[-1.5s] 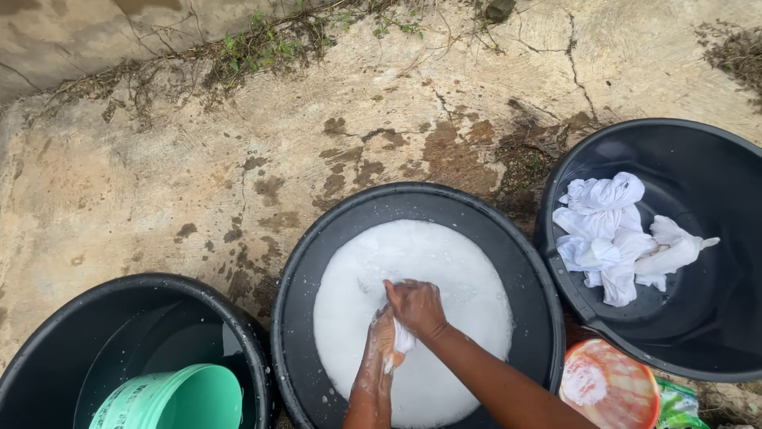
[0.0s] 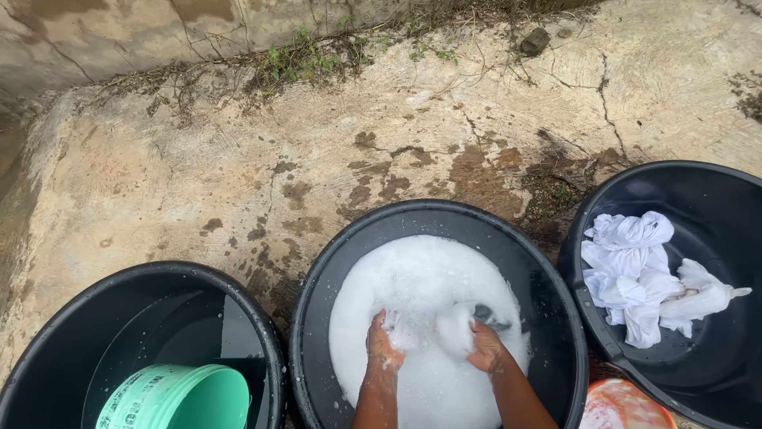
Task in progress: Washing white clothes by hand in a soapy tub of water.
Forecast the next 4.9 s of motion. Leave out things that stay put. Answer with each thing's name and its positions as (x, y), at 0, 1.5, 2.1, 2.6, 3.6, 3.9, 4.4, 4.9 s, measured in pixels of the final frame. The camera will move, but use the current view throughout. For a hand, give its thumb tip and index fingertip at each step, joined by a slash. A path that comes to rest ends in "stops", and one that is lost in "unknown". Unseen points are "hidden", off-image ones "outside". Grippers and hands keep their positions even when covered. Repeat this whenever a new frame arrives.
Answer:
white cloth: (426, 330) (410, 339) (423, 343) (416, 306) (444, 331) (431, 296) (423, 307) (454, 311)
left hand: (382, 310)/(392, 307) (398, 316)/(410, 315) (416, 316)/(433, 318) (354, 294)/(373, 298) (432, 305)/(429, 304) (395, 305)/(375, 306) (416, 310)/(449, 342) (427, 288)/(455, 288)
right hand: (467, 315)/(459, 318) (407, 287)/(417, 310) (446, 291)/(420, 298) (438, 302)/(425, 281) (463, 271)/(478, 298) (480, 279)/(491, 276) (423, 322)/(433, 296) (459, 320)/(460, 302)

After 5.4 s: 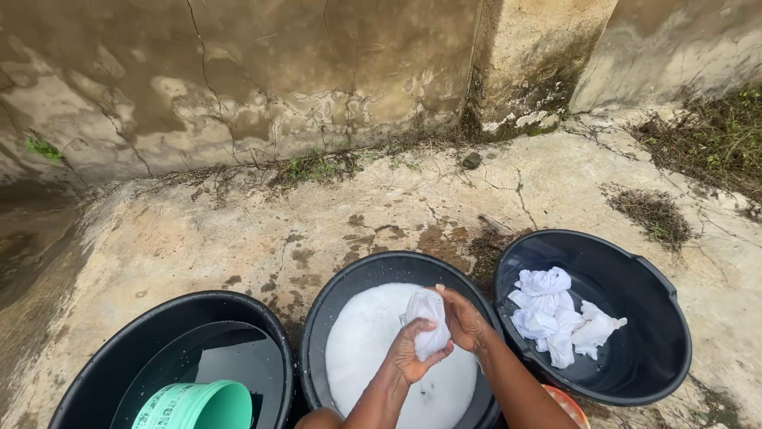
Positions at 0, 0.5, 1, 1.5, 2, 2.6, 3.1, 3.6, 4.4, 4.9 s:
white cloth: (426, 321) (435, 323) (446, 335) (417, 338) (401, 346) (451, 288) (568, 335) stops
left hand: (430, 323)/(437, 316) (418, 319)/(446, 327) (418, 325)/(448, 331) (435, 361)/(433, 353) (422, 357)/(414, 360) (481, 312)/(463, 298) (583, 301)/(584, 263) (386, 315)/(373, 295) (379, 393)/(373, 385) (384, 360)/(386, 359)
right hand: (439, 285)/(421, 291) (437, 321)/(412, 298) (436, 321)/(424, 304) (399, 335)/(400, 325) (387, 330)/(394, 327) (457, 280)/(464, 281) (603, 265)/(627, 268) (426, 308)/(429, 298) (382, 400)/(398, 388) (393, 356)/(390, 358)

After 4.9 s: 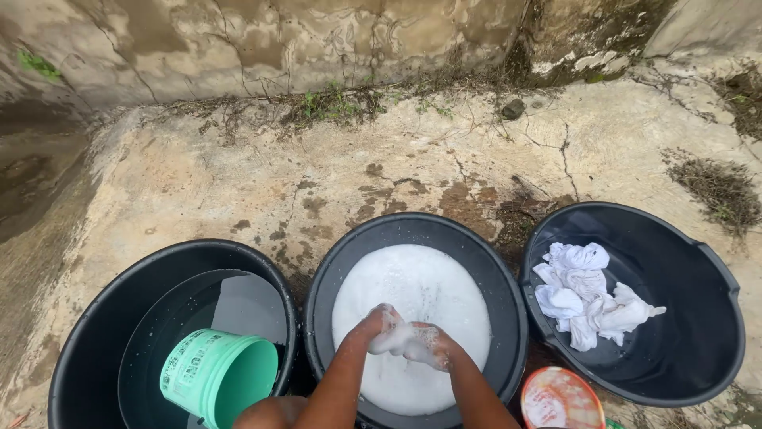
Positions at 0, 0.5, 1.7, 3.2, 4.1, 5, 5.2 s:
small thin white cloth: (401, 337) (412, 300) (384, 314) (431, 272) (445, 287) (428, 280) (424, 284)
left hand: (398, 325)/(399, 324) (398, 287)/(400, 278) (408, 263)/(413, 271) (399, 272)/(415, 251) (418, 260)/(418, 256) (429, 270)/(430, 239) (422, 266)/(436, 240)
right hand: (407, 326)/(403, 326) (430, 288)/(423, 285) (384, 299)/(394, 310) (469, 255)/(469, 259) (466, 294)/(461, 261) (439, 277)/(421, 288) (444, 269)/(412, 273)

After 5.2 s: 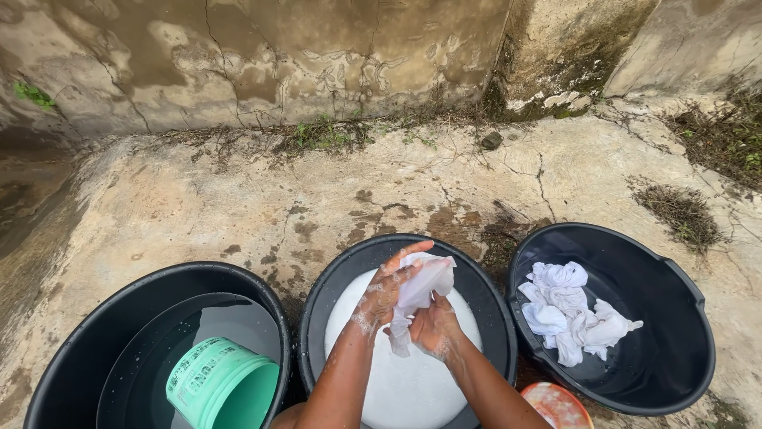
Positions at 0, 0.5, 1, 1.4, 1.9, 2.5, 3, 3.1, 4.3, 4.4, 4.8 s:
small thin white cloth: (420, 290) (421, 286) (416, 320) (399, 316) (419, 297) (404, 312) (408, 310) (406, 306) (408, 316) (417, 315) (438, 297)
left hand: (420, 267)/(431, 246) (403, 254)/(413, 260) (422, 282)/(420, 297) (406, 280)/(410, 288) (391, 253)/(411, 280) (406, 266)/(415, 256) (408, 266)/(406, 256) (407, 264)/(408, 256) (416, 281)/(419, 273) (417, 290)/(414, 289) (417, 292)/(419, 268)
right hand: (437, 278)/(408, 284) (432, 260)/(426, 269) (377, 301)/(388, 314) (377, 304)/(390, 321) (456, 239)/(454, 262) (421, 309)/(411, 295) (421, 303)/(415, 298) (424, 302)/(425, 297) (433, 292)/(434, 288) (442, 281)/(442, 278) (455, 264)/(454, 262)

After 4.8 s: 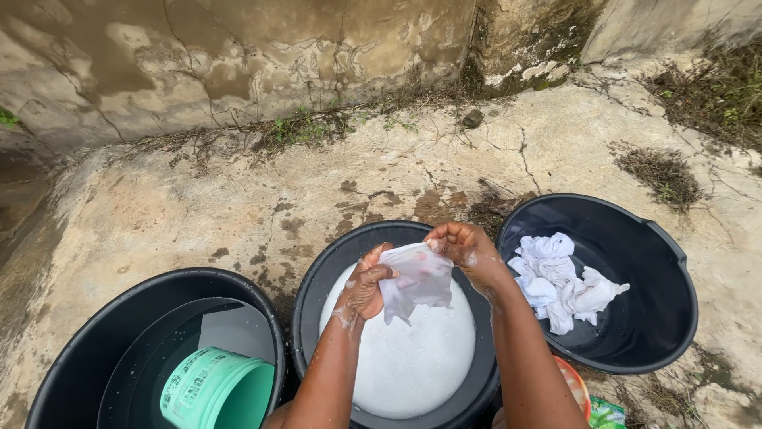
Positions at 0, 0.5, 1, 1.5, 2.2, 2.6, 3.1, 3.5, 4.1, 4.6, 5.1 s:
small thin white cloth: (417, 278) (421, 291) (446, 301) (485, 338) (481, 333) (474, 329) (427, 295) (393, 292) (387, 273) (403, 303) (388, 297)
left hand: (396, 275)/(396, 251) (414, 282)/(430, 262) (443, 280)/(458, 289) (485, 313)/(496, 325) (481, 310)/(487, 320) (474, 304)/(481, 312) (410, 267)/(435, 267) (369, 262)/(398, 259) (373, 264)/(387, 266) (378, 265)/(398, 268) (392, 267)/(391, 285)
right hand: (430, 244)/(430, 242) (522, 358)/(513, 358) (517, 397)/(526, 377) (504, 396)/(533, 375) (506, 390)/(525, 372) (510, 390)/(523, 374) (549, 297)/(532, 275) (418, 281)/(428, 242) (392, 322)/(383, 277) (416, 261)/(412, 268) (372, 298)/(391, 316)

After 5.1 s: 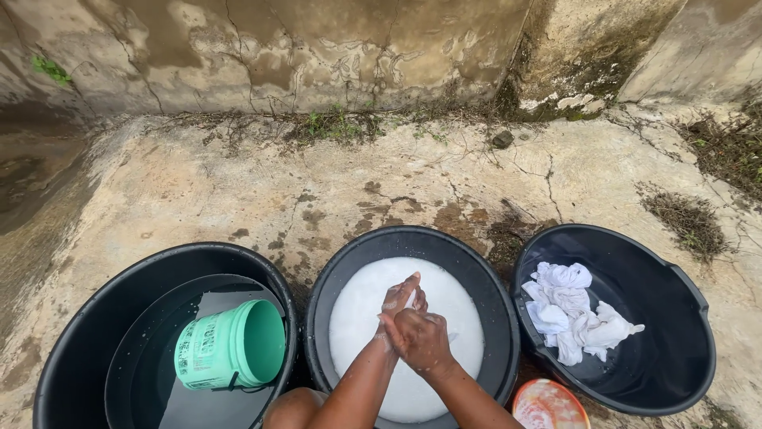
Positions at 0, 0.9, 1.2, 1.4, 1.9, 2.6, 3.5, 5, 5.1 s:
small thin white cloth: (411, 304) (419, 339) (417, 331) (408, 341) (405, 318) (412, 308) (413, 315) (438, 306) (435, 304)
left hand: (417, 274)/(414, 292) (415, 287)/(416, 301) (413, 292)/(422, 300) (406, 290)/(415, 292) (408, 293)/(409, 302) (417, 274)/(412, 294) (414, 288)/(414, 293) (414, 265)/(419, 280) (412, 263)/(419, 279)
right hand: (397, 303)/(414, 323) (410, 279)/(422, 303) (413, 283)/(415, 292) (405, 298)/(405, 300) (400, 294)/(413, 316) (389, 307)/(393, 309) (381, 308)/(398, 323) (438, 268)/(434, 282) (435, 270)/(435, 285)

